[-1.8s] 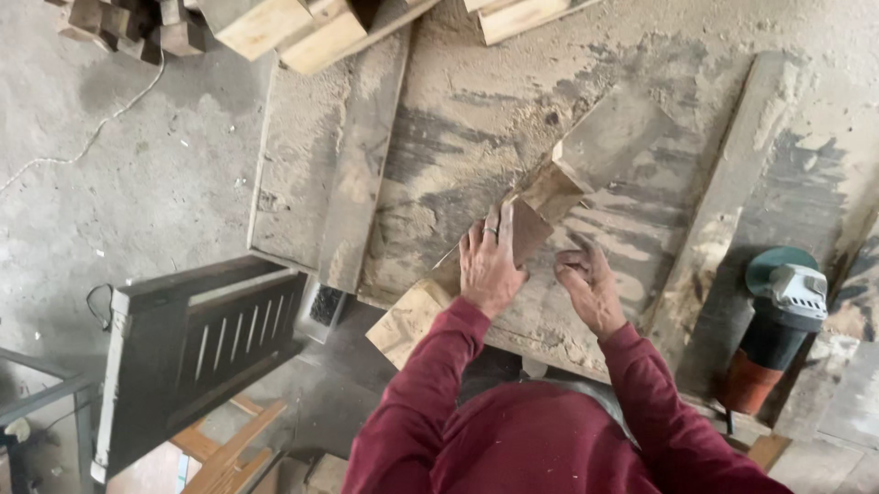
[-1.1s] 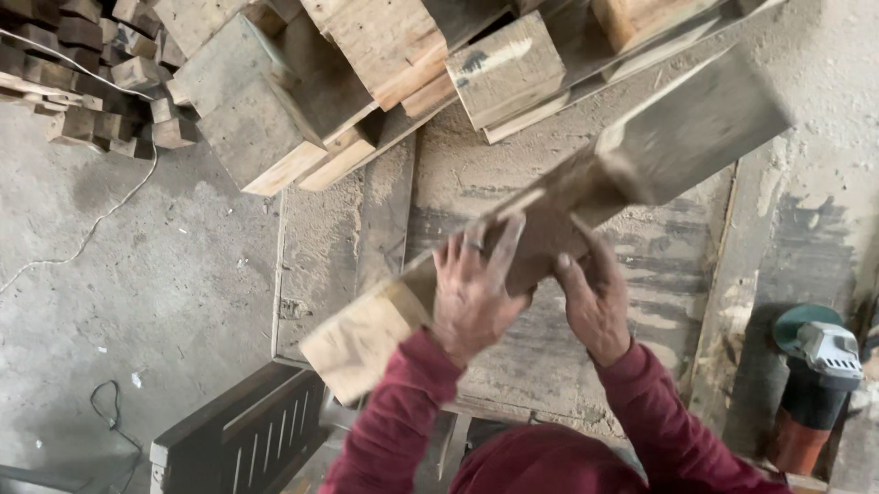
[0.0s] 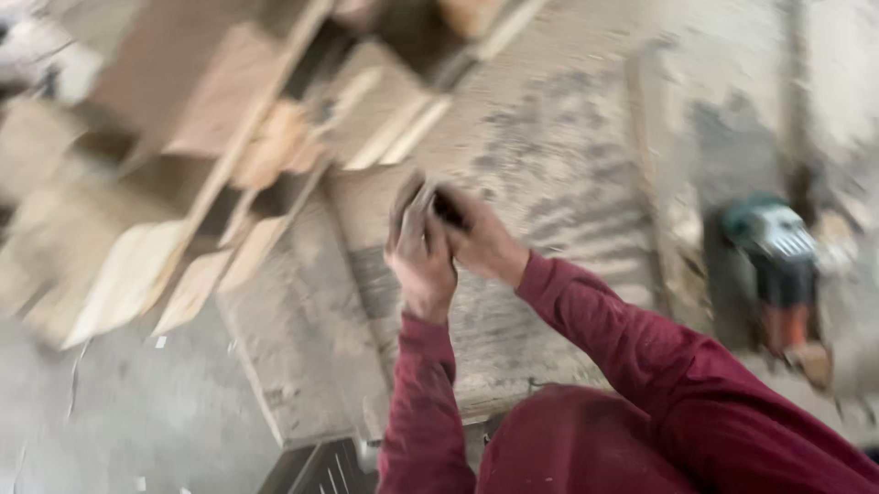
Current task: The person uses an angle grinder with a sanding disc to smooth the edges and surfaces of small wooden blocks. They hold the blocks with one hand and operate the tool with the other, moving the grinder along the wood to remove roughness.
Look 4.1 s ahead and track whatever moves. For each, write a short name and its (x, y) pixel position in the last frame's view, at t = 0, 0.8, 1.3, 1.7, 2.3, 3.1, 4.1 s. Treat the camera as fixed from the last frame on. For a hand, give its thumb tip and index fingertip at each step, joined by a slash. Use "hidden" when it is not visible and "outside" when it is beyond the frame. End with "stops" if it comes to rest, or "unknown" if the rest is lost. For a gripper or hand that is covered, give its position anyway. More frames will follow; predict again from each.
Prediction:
left hand: (428, 209)/(429, 185) outside outside outside outside outside (772, 474)/(670, 393)
right hand: (431, 221)/(423, 189) outside outside outside outside outside outside

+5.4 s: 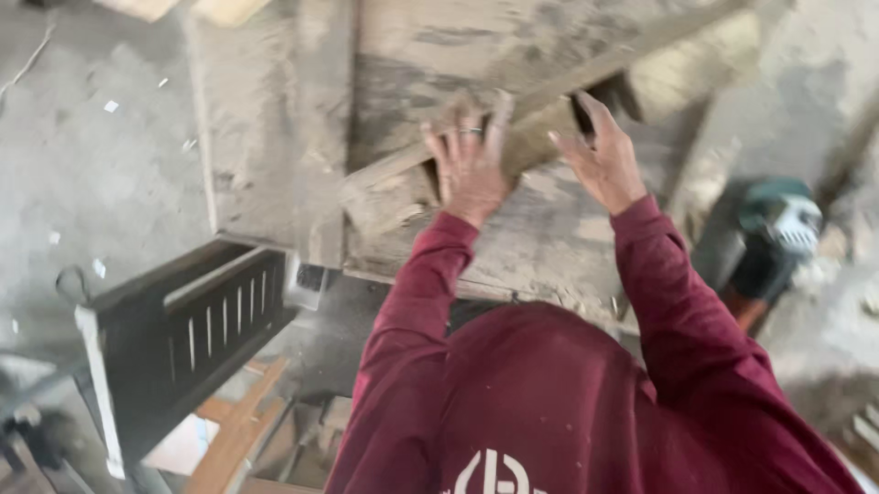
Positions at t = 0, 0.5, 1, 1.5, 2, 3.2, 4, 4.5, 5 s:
weathered wooden plank with three stamped blocks: (543, 123) (530, 154) (519, 146) (519, 149) (524, 149) (517, 160) stops
angle grinder with green sanding disc: (769, 254) (769, 254) (769, 254) (769, 254) (808, 248) (842, 282) (557, 215) (443, 205) (404, 266)
left hand: (510, 175)/(501, 101) (488, 198)/(492, 130) (503, 171)/(510, 101) (534, 189)/(511, 114) (573, 184)/(556, 117) (839, 344)/(797, 285) (554, 324)/(542, 304) (467, 321)/(441, 286) (430, 290)/(444, 265)
right hand: (560, 145)/(580, 107) (545, 179)/(560, 157) (535, 180)/(549, 160) (538, 181)/(555, 158) (725, 255)/(797, 238) (810, 321)/(798, 295) (531, 252)/(556, 223) (440, 253)/(471, 210) (423, 318)/(435, 256)

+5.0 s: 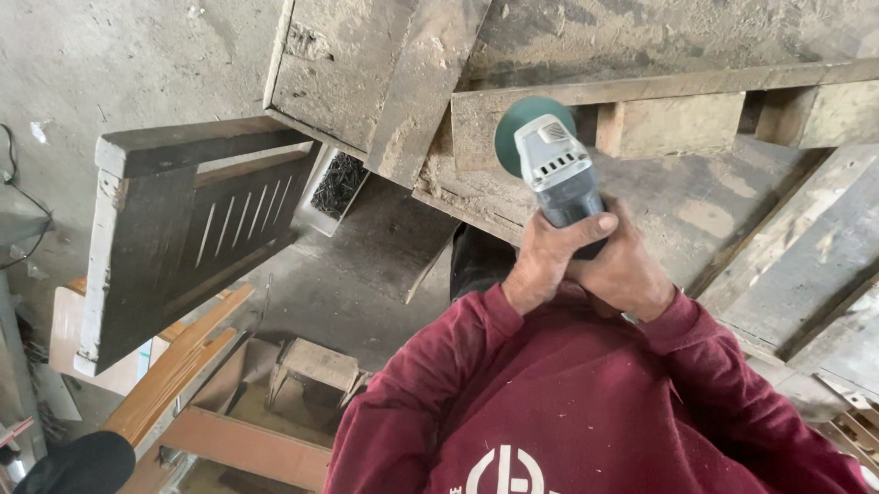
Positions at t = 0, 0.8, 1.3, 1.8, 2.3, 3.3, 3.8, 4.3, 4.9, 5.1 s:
angle grinder with green sanding disc: (566, 189) (528, 182) (561, 174) (612, 173) (595, 166) (553, 166) (665, 163) (733, 157) (735, 154) (772, 148)
left hand: (607, 222)/(602, 203) (567, 203)/(564, 186) (599, 200)/(597, 187) (649, 203)/(643, 192) (633, 191)/(630, 172) (590, 191)/(589, 171) (702, 193)/(695, 181) (771, 192)/(764, 178) (780, 190)/(770, 176) (809, 188)/(798, 175)
right hand: (556, 259)/(590, 191) (547, 256)/(570, 168) (567, 253)/(604, 163) (608, 248)/(655, 163) (600, 238)/(638, 151) (566, 239)/(593, 153) (659, 236)/(715, 151) (722, 232)/(785, 152) (729, 234)/(787, 149) (755, 225)/(833, 146)

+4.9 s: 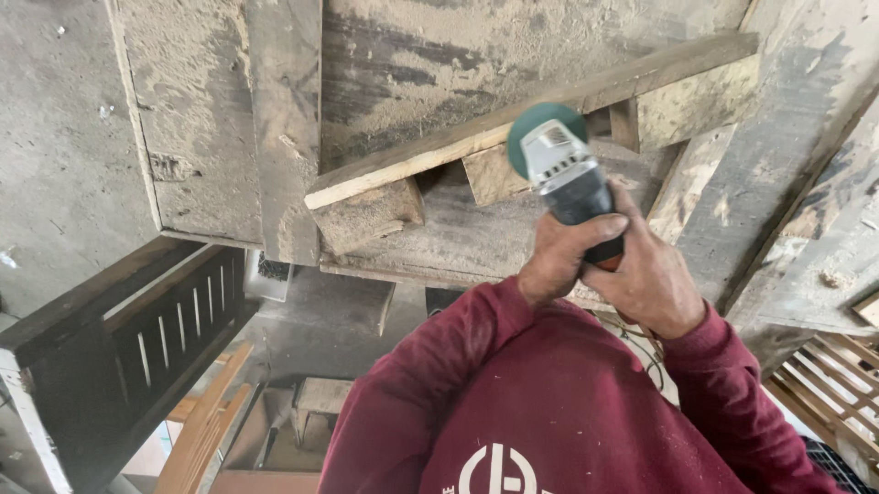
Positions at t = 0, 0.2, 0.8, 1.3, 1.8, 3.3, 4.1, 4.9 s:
angle grinder with green sanding disc: (574, 189) (609, 176) (572, 196) (528, 227) (515, 208) (419, 294) (426, 296) (430, 292)
left hand: (618, 222)/(616, 202) (650, 211)/(646, 192) (616, 232)/(610, 217) (570, 246)/(566, 229) (557, 242)/(556, 229) (454, 312)/(452, 294) (461, 314)/(457, 293) (464, 312)/(460, 287)
right hand: (584, 269)/(624, 174) (607, 257)/(662, 167) (579, 282)/(611, 192) (548, 295)/(569, 206) (529, 289)/(553, 204) (448, 355)/(447, 280) (453, 354)/(452, 278) (453, 351)/(455, 275)

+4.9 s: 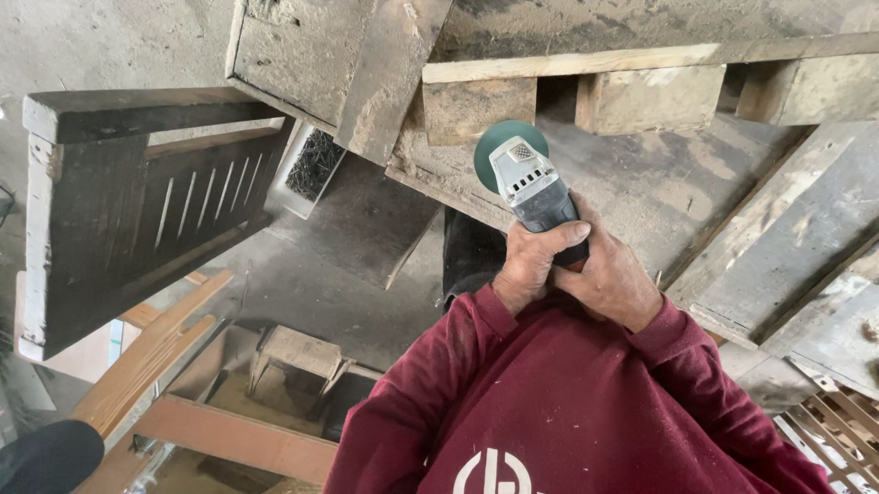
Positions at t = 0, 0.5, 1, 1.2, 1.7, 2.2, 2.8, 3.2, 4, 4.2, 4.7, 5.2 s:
angle grinder with green sanding disc: (541, 202) (542, 200) (547, 199) (554, 199) (512, 202) (531, 193) (525, 192) (530, 214) (552, 226) (554, 208) (494, 218) (480, 212)
left hand: (580, 227)/(573, 206) (583, 226)/(577, 207) (589, 224)/(582, 205) (594, 226)/(586, 206) (555, 224)/(548, 210) (572, 228)/(565, 212) (571, 229)/(565, 218) (567, 233)/(563, 212) (593, 243)/(584, 215) (593, 240)/(591, 224) (532, 240)/(528, 219) (519, 233)/(516, 216)
right hand: (551, 270)/(576, 188) (555, 268)/(578, 186) (556, 265)/(584, 184) (559, 268)/(591, 186) (533, 266)/(550, 188) (548, 271)/(569, 191) (539, 275)/(562, 196) (536, 272)/(562, 189) (555, 277)/(588, 193) (558, 279)/(590, 199) (516, 283)/(531, 198) (506, 277)/(517, 195)

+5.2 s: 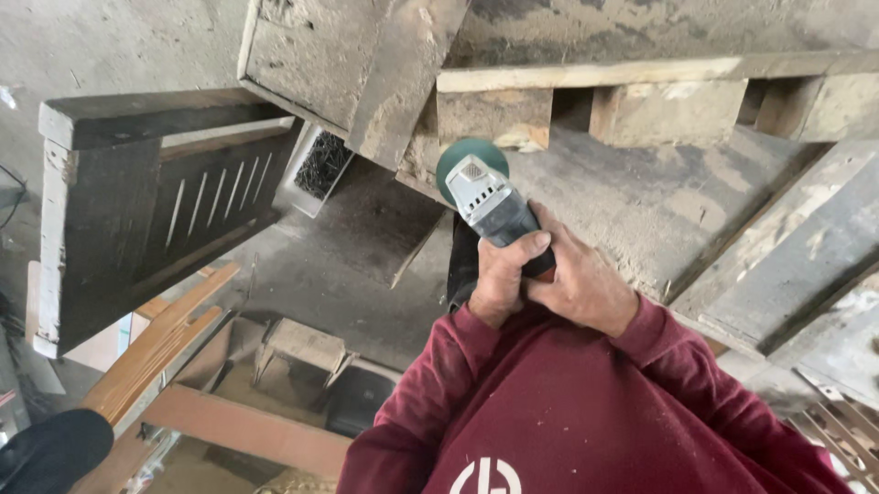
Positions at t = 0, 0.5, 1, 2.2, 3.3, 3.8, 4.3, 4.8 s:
angle grinder with green sanding disc: (500, 217) (532, 214) (578, 207) (483, 182) (504, 160) (536, 165) (558, 167) (543, 164)
left hand: (540, 239)/(536, 221) (574, 241)/(569, 228) (619, 234)/(615, 214) (528, 203)/(523, 188) (551, 188)/(545, 174) (581, 189)/(573, 170) (603, 194)/(595, 178) (588, 190)/(580, 174)
right hand: (527, 284)/(539, 200) (554, 286)/(575, 204) (583, 279)/(619, 194) (509, 255)/(522, 164) (530, 242)/(544, 149) (553, 242)/(574, 152) (571, 243)/(596, 154) (556, 244)/(580, 152)

